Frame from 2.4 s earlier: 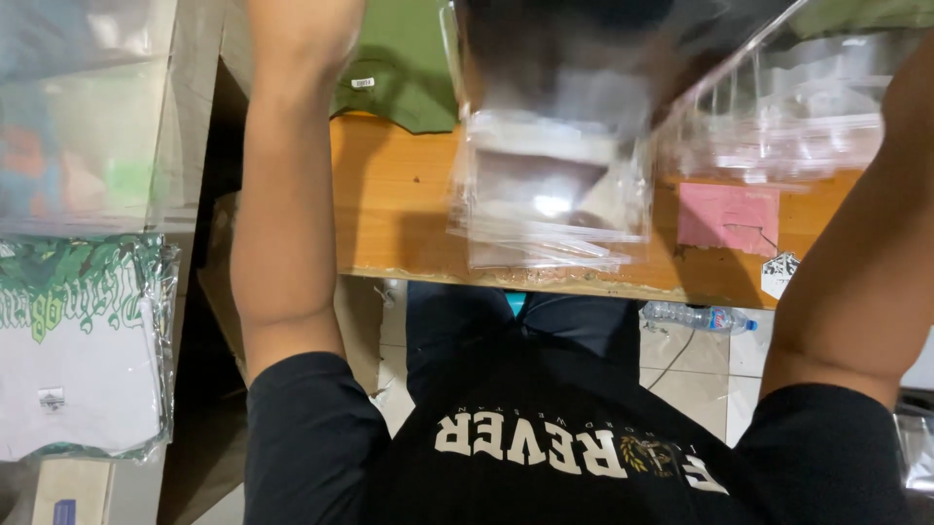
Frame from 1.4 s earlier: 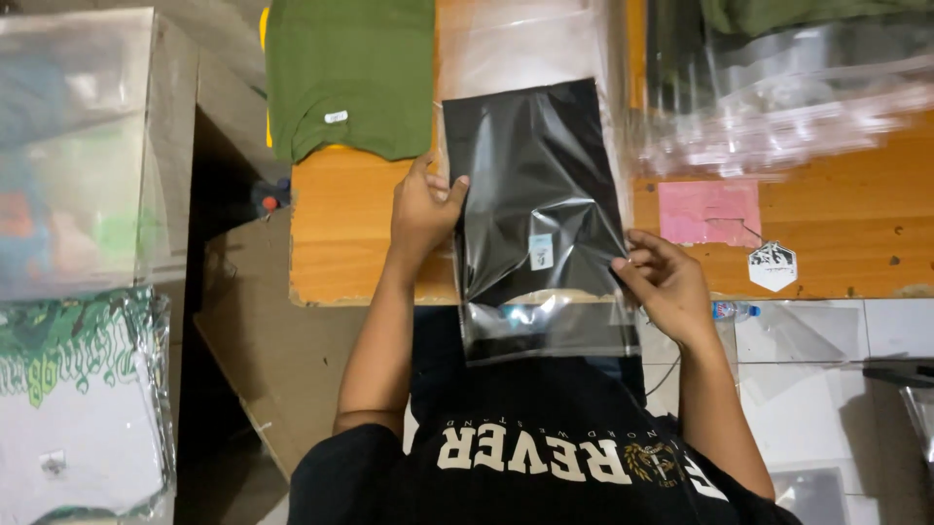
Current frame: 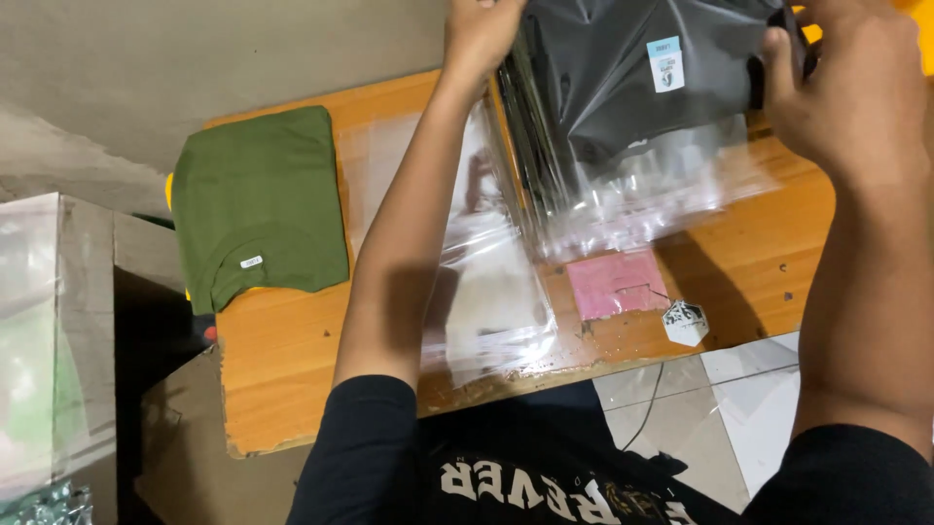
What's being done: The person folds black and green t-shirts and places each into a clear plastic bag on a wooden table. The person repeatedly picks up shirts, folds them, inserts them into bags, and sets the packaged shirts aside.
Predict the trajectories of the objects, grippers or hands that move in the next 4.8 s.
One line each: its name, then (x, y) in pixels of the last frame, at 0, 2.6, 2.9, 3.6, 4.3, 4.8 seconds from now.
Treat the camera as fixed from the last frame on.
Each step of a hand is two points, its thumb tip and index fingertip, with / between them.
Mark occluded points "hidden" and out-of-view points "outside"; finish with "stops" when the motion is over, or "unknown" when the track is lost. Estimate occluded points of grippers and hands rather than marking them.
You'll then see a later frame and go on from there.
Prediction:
black t-shirt in clear plastic bag: (642, 70) hidden (524, 195) stops
left hand: outside (376, 166)/(328, 118) (418, 336)/(408, 323) (392, 329)/(382, 309) (238, 245)/(192, 239) (246, 247)/(177, 220)

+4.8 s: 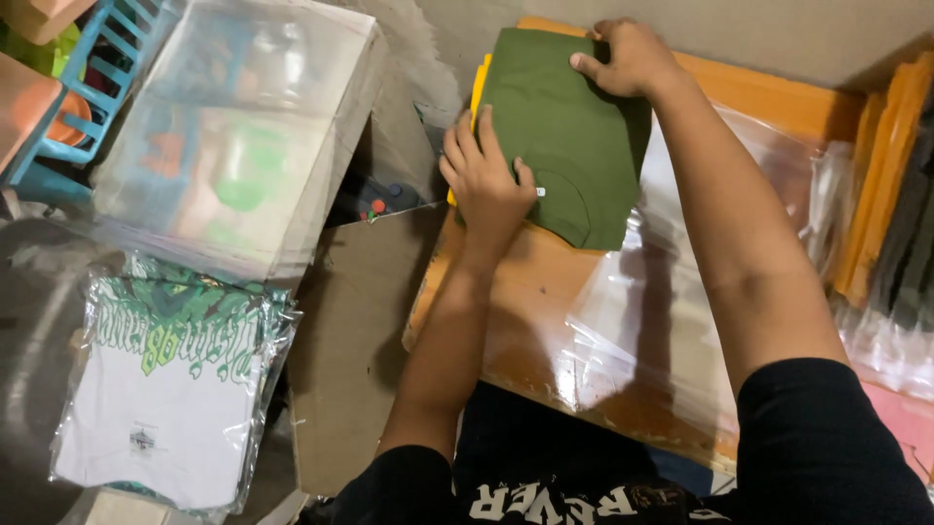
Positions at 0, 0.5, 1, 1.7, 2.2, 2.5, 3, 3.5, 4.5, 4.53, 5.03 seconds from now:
folded green t-shirt: (565, 139) (563, 124) (600, 251) (686, 327) (682, 322) (677, 317) (677, 322) (730, 352) (719, 448) (728, 452) (844, 513)
left hand: (521, 170)/(488, 112) (517, 170)/(472, 100) (522, 225)/(525, 207) (615, 329)/(605, 300) (618, 288)/(603, 269) (615, 281)/(604, 239) (603, 284)/(586, 229) (707, 334)/(694, 256) (663, 310)/(652, 267) (681, 321)/(666, 273) (748, 405)/(723, 323)
right hand: (572, 59)/(593, 35) (584, 61)/(601, 41) (690, 225)/(702, 232) (711, 221)/(719, 187) (727, 341)/(761, 309) (705, 320)/(750, 300) (718, 310)/(714, 302) (714, 342)/(731, 274) (722, 494)/(721, 388) (719, 491)/(724, 389) (852, 508)/(854, 462)

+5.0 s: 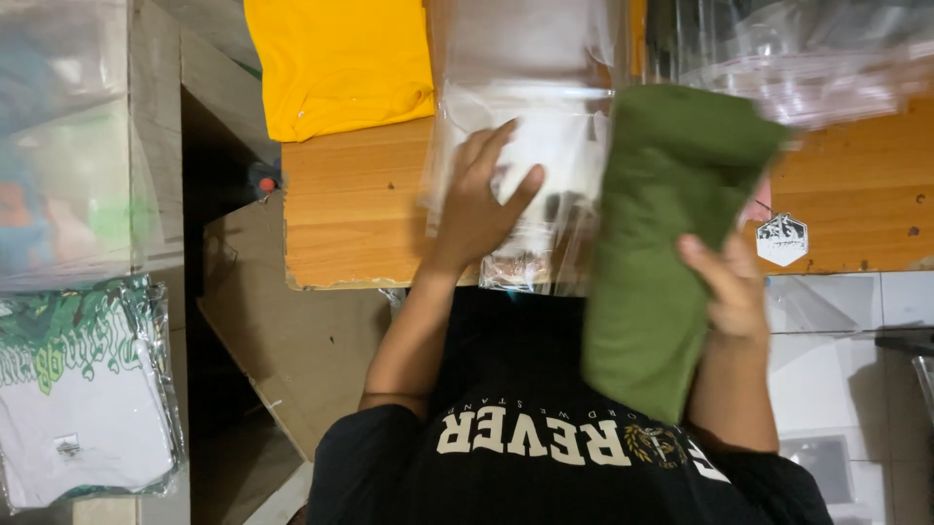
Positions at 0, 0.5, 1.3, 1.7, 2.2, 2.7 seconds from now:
folded green t-shirt: (668, 248) (727, 266) (677, 261) (671, 262) (644, 243) (663, 252)
clear plastic bag: (525, 117) (528, 134) hidden hidden (500, 121) (509, 114)
left hand: (534, 180)/(515, 123) (497, 193)/(487, 162) unknown
right hand: (690, 247)/(690, 209) (752, 267)/(761, 220) (700, 256)/(699, 218) (696, 247)/(696, 210) (666, 231)/(666, 197) (682, 238)/(678, 210)

